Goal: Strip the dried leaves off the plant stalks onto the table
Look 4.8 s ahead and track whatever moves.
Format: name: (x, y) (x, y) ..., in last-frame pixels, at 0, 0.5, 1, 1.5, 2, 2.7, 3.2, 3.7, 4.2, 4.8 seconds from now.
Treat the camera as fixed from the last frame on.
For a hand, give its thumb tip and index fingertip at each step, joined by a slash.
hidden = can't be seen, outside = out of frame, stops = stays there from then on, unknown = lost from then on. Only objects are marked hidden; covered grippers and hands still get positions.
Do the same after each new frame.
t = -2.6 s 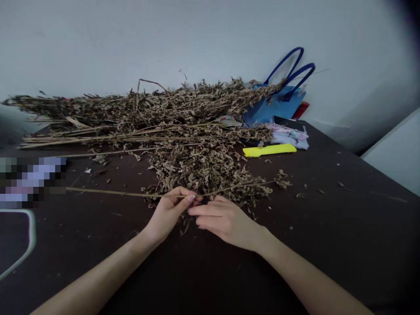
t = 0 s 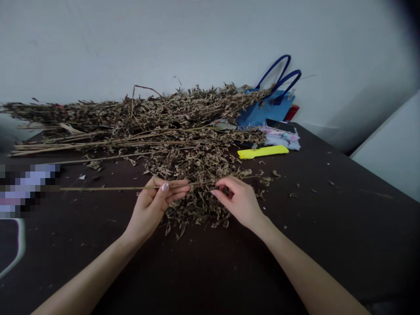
long dried plant stalk with leafy tip: (155, 187) (156, 190) (157, 193) (158, 200) (156, 208) (157, 198) stops
left hand: (172, 184)/(171, 189) (173, 186)/(175, 189) (175, 189)/(183, 190) (187, 200)/(189, 198) (190, 206)/(191, 205) (183, 195)/(182, 196) (178, 190)/(175, 191) (179, 191)/(179, 193) (179, 192)/(180, 193) (182, 195)/(183, 192)
right hand: (215, 191)/(216, 188) (217, 189)/(218, 188) (214, 192)/(216, 192) (214, 192)/(211, 193) (216, 192)/(211, 197) (219, 192)/(211, 190) (224, 185)/(221, 187) (223, 186)/(219, 183) (221, 188)/(216, 187) (212, 197)/(208, 200)

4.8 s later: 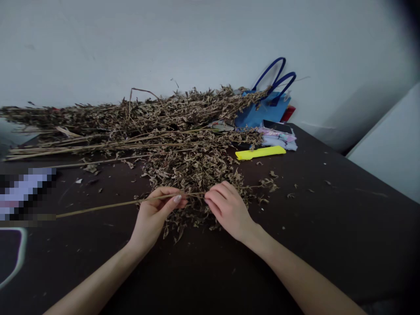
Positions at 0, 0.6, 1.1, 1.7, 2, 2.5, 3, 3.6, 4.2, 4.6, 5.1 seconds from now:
long dried plant stalk with leafy tip: (155, 199) (156, 208) (155, 208) (156, 205) (156, 209) (156, 205) (156, 208) (155, 208) (155, 208) (155, 213) (155, 210)
left hand: (179, 198)/(180, 195) (186, 206)/(188, 203) (187, 206)/(188, 202) (184, 203)/(187, 201) (186, 208)/(189, 206) (186, 205)/(187, 205) (187, 206)/(189, 204) (188, 206)/(191, 205) (187, 204)/(189, 206) (190, 211)/(194, 210) (189, 208)/(193, 209)
right hand: (209, 199)/(206, 203) (198, 205)/(195, 204) (201, 203)/(194, 203) (208, 200)/(201, 196) (211, 200)/(204, 202) (210, 199)/(204, 198) (206, 201)/(205, 202) (204, 204)/(201, 209) (218, 189)/(213, 191) (200, 208)/(199, 212) (222, 186)/(214, 185)

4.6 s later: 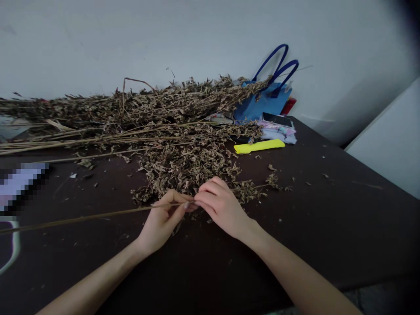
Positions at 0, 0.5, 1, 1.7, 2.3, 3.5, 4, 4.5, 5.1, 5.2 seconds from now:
long dried plant stalk with leafy tip: (151, 207) (151, 204) (152, 200) (153, 198) (152, 200) (153, 197) (152, 196) (151, 196) (156, 204) (157, 205)
left hand: (187, 204)/(191, 204) (186, 201)/(190, 203) (183, 197)/(185, 200) (183, 195)/(185, 199) (182, 196)/(178, 198) (183, 196)/(176, 199) (182, 194)/(175, 198) (182, 194)/(176, 198) (192, 204)/(188, 207) (194, 206)/(191, 210)
right hand: (197, 201)/(197, 205) (219, 179)/(212, 178) (237, 173)/(231, 175) (224, 186)/(220, 186) (220, 189)/(219, 194) (222, 185)/(214, 188) (220, 185)/(209, 181) (208, 194)/(203, 193) (203, 197)/(199, 200) (200, 201)/(199, 206)

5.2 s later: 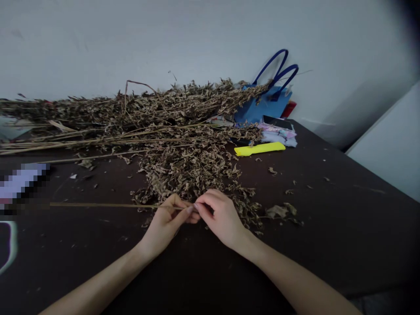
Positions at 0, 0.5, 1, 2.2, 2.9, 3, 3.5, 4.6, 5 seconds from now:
left hand: (194, 209)/(191, 212) (194, 209)/(193, 212) (195, 210)/(193, 214) (194, 208)/(189, 211) (197, 215)/(196, 219) (197, 215)/(196, 220) (198, 214)/(197, 225) (197, 213)/(195, 220) (198, 215)/(195, 220)

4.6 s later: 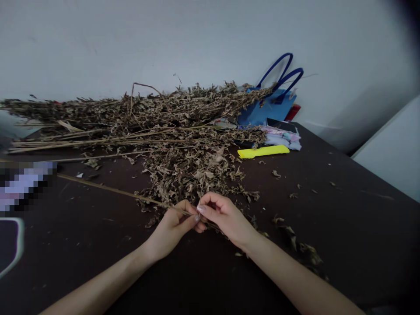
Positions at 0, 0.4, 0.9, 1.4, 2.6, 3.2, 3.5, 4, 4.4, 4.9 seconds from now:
long dried plant stalk with leafy tip: (161, 205) (161, 206) (162, 204) (155, 193) (160, 195) (164, 199) stops
left hand: (201, 215)/(199, 222) (202, 216)/(199, 222) (201, 213)/(200, 220) (190, 200)/(188, 204) (192, 203)/(192, 204) (196, 210)/(196, 208) (198, 213)/(196, 211) (199, 213)/(195, 212) (200, 215)/(198, 214) (197, 208)/(198, 218)
right hand: (200, 207)/(201, 212) (202, 203)/(204, 210) (219, 190)/(215, 187) (222, 198)/(220, 199) (206, 212)/(206, 210) (206, 211)/(207, 214) stops

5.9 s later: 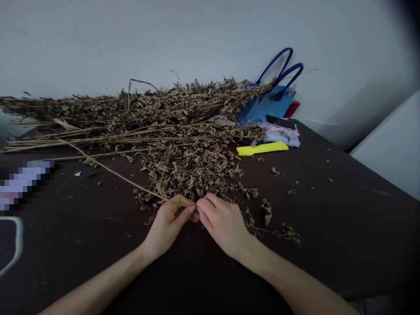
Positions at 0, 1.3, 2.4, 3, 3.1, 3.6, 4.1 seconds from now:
long dried plant stalk with leafy tip: (164, 199) (164, 200) (164, 204) (166, 207) (166, 207) (166, 208) (164, 204)
left hand: (196, 206)/(199, 213) (196, 211)/(193, 211) (201, 214)/(199, 217) (204, 221)/(205, 227) (204, 222)/(206, 228) (205, 222)/(206, 231) (197, 211)/(198, 216)
right hand: (202, 208)/(203, 215) (205, 209)/(203, 213) (200, 207)/(198, 207) (199, 206)/(201, 211) (199, 207)/(201, 212) (204, 197)/(206, 201) (221, 188)/(217, 190)

